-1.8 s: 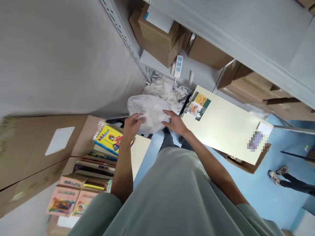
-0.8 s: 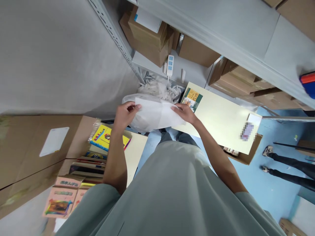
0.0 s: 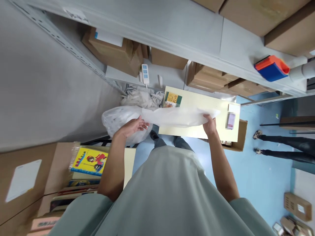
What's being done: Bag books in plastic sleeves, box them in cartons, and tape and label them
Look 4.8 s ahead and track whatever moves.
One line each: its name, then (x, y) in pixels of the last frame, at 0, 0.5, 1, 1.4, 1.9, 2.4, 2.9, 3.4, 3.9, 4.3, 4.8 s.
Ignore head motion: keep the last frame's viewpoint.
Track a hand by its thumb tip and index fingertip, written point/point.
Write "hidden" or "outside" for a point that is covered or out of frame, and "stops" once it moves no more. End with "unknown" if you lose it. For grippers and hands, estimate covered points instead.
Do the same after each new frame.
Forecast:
translucent white plastic sleeve: (177, 117) (200, 118) (206, 121) (201, 121) (201, 119) stops
left hand: (146, 116)/(147, 125) (175, 115)/(171, 119) (182, 115)/(179, 116) (180, 118)/(178, 116) (185, 108)/(182, 109) (182, 106)/(181, 107) (197, 114)/(194, 108) (194, 123)/(190, 112) (192, 122)/(185, 111) (190, 118)/(183, 107) (164, 110)/(161, 110)
right hand: (204, 114)/(203, 112) (221, 119)/(220, 120) (222, 122)/(218, 123) (215, 123)/(214, 122) (199, 119)/(201, 112) (199, 120)/(201, 112) (199, 120)/(202, 111) (208, 125)/(212, 117) (199, 120)/(201, 112) (203, 120)/(206, 112) (173, 121)/(174, 113)

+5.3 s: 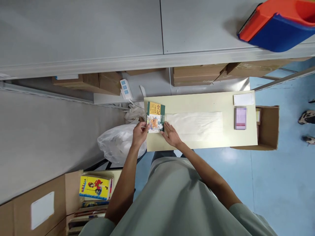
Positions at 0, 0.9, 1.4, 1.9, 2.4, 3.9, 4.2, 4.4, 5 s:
translucent white plastic sleeve: (194, 127) (194, 127) (194, 127) (192, 125) (187, 121) (182, 127) (180, 126) (180, 125) (183, 125)
green and yellow book: (156, 117) (202, 125) (202, 125) (201, 125) (201, 124) (189, 127) (182, 126) stops
left hand: (150, 124)/(148, 125) (196, 133)/(195, 133) (195, 133)/(194, 132) (194, 133)/(192, 130) (204, 129)/(193, 124) (192, 140)/(189, 139) (178, 136)/(182, 139) (179, 137)/(180, 142) (174, 126)/(173, 126)
right hand: (161, 132)/(162, 123) (209, 132)/(208, 132) (219, 126)/(222, 124) (211, 124)/(213, 127) (204, 123)/(203, 123) (192, 119)/(188, 113) (181, 118)/(178, 112) (180, 118)/(178, 112) (188, 130)/(191, 125)

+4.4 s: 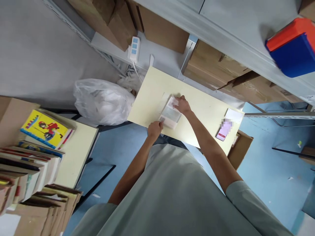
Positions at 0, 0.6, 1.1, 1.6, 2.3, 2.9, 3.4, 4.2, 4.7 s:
translucent white plastic sleeve: (170, 111) (173, 113) (162, 95) (158, 88) (157, 91) stops
green and yellow book: (171, 112) (173, 112) (162, 94) (157, 87) (158, 91) stops
small brown carton with white label: hidden hidden hidden hidden outside outside (4, 229) outside outside
left hand: (163, 122)/(162, 127) (164, 110)/(163, 109) (152, 96)/(155, 96) (150, 97)/(154, 91) (125, 121)/(129, 117) (46, 218)/(50, 208) (44, 232)/(26, 223) unknown
right hand: (174, 106)/(174, 99) (175, 120)/(179, 117) (165, 106)/(169, 100) (164, 101)/(165, 94) (146, 114)/(150, 108) (48, 204)/(54, 193) outside outside outside

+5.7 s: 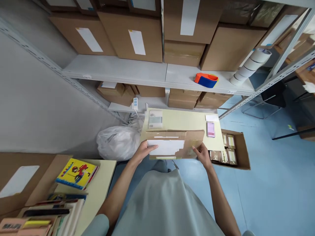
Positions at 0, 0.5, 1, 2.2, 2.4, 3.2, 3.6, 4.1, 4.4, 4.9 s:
small brown carton with white label: (175, 144) (178, 121) (183, 115) (190, 114) (189, 116) (187, 119) (187, 119) (187, 118) (185, 119) (187, 117)
left hand: (160, 146)/(159, 140) (167, 120)/(170, 117) (169, 110)/(170, 113) (182, 123)/(174, 106) (183, 122)/(180, 108) (178, 119)/(178, 116) (177, 117)/(177, 117) (176, 115)/(175, 116) (178, 118)/(175, 117) (176, 114)/(176, 115)
right hand: (192, 147)/(194, 145) (197, 126)/(195, 123) (197, 116)/(195, 114) (201, 117)/(201, 112) (200, 115)/(197, 117) (198, 119)/(198, 119) (198, 119)/(198, 118) (196, 119)/(197, 116) (194, 121)/(195, 119) (197, 118)/(196, 118)

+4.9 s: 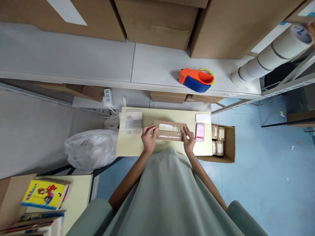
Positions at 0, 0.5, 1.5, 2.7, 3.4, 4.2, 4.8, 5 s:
small brown carton with white label: (170, 130) (171, 131) (170, 129) (170, 129) (160, 129) (166, 130) stops
orange and blue tape dispenser: (196, 80) (196, 80) (195, 79) (172, 136) (166, 131) (162, 132) stops
left hand: (156, 128)/(157, 127) (157, 128)/(159, 127) (156, 105)/(163, 95) (153, 133)/(155, 134) (151, 127)/(153, 130) (159, 132)/(157, 126) (165, 135)/(166, 128) (165, 134)/(167, 128)
right hand: (183, 131)/(182, 127) (185, 130)/(183, 127) (187, 87)/(194, 81) (170, 143)/(177, 134) (159, 133)/(174, 133) (155, 135)/(167, 135) (158, 136)/(171, 135) (155, 136)/(170, 136)

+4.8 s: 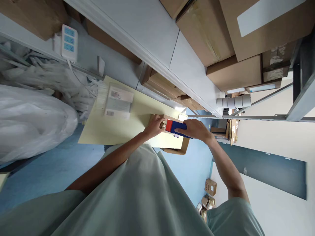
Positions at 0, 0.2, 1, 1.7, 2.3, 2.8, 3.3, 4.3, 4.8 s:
orange and blue tape dispenser: (177, 128) (176, 126) (173, 127) (169, 130) (178, 135) (173, 135) (181, 127) (193, 85) (194, 84)
left hand: (163, 128)/(166, 122) (163, 127)/(165, 122) (161, 127)/(163, 119) (159, 121)/(157, 120) (153, 122)/(150, 122) (156, 122)/(152, 122) (166, 117)/(163, 113) (180, 107)/(179, 101) (158, 126)/(153, 123)
right hand: (175, 129)/(185, 131) (173, 129)/(184, 131) (176, 129)/(181, 129) (181, 132)/(181, 131) (185, 137)/(186, 137) (180, 137)/(180, 136) (188, 132)/(189, 132) (205, 99)/(208, 92) (175, 130)/(175, 128)

